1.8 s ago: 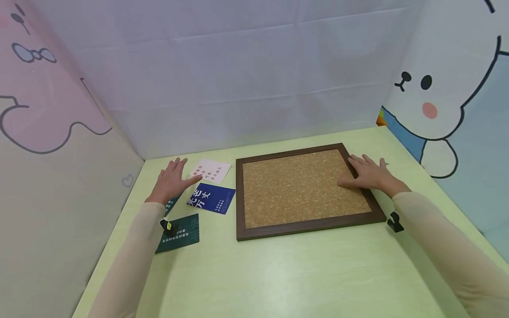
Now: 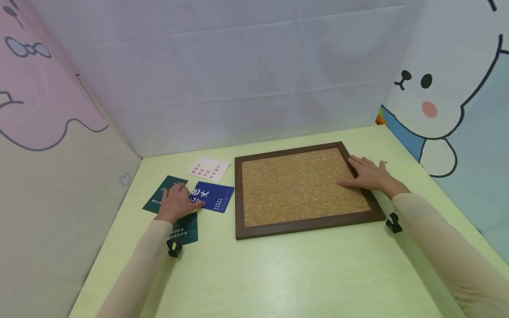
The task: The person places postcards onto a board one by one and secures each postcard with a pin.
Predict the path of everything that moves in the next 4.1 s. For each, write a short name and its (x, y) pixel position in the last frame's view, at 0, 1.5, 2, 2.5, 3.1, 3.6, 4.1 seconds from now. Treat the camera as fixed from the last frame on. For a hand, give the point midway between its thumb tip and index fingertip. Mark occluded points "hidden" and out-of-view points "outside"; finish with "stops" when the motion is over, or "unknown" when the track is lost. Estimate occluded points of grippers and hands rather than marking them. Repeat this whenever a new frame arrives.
blue postcard with white characters: (211, 197) (211, 197) (210, 197) (209, 196) (207, 192) (207, 190) (202, 181)
left hand: (193, 199) (194, 199) (189, 200) (184, 199) (182, 199) (181, 198) (179, 193)

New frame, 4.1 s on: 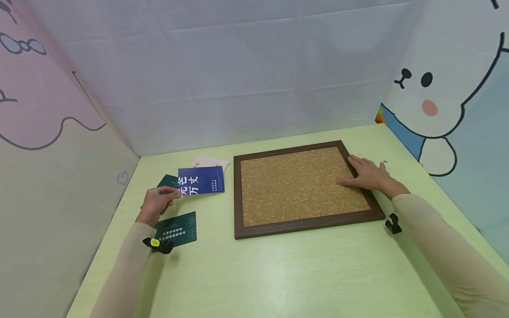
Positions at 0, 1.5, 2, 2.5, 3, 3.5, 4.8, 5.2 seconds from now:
blue postcard with white characters: (200, 180) (228, 164) (237, 163) (245, 163) (252, 164) (256, 165) (263, 169) (264, 169)
left hand: (178, 192) (207, 175) (216, 173) (224, 171) (232, 173) (237, 174) (243, 174) (244, 175)

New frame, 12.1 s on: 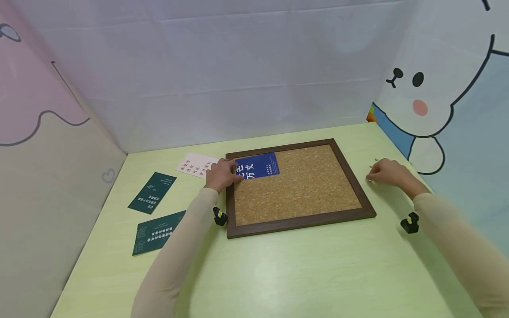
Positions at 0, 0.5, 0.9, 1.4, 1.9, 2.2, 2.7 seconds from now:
small metal pushpin: (368, 180) (368, 180) (367, 179) (361, 174) (354, 161) (348, 157) (316, 152)
right hand: (369, 179) (369, 181) (368, 181) (361, 174) (352, 158) (345, 154) (318, 153)

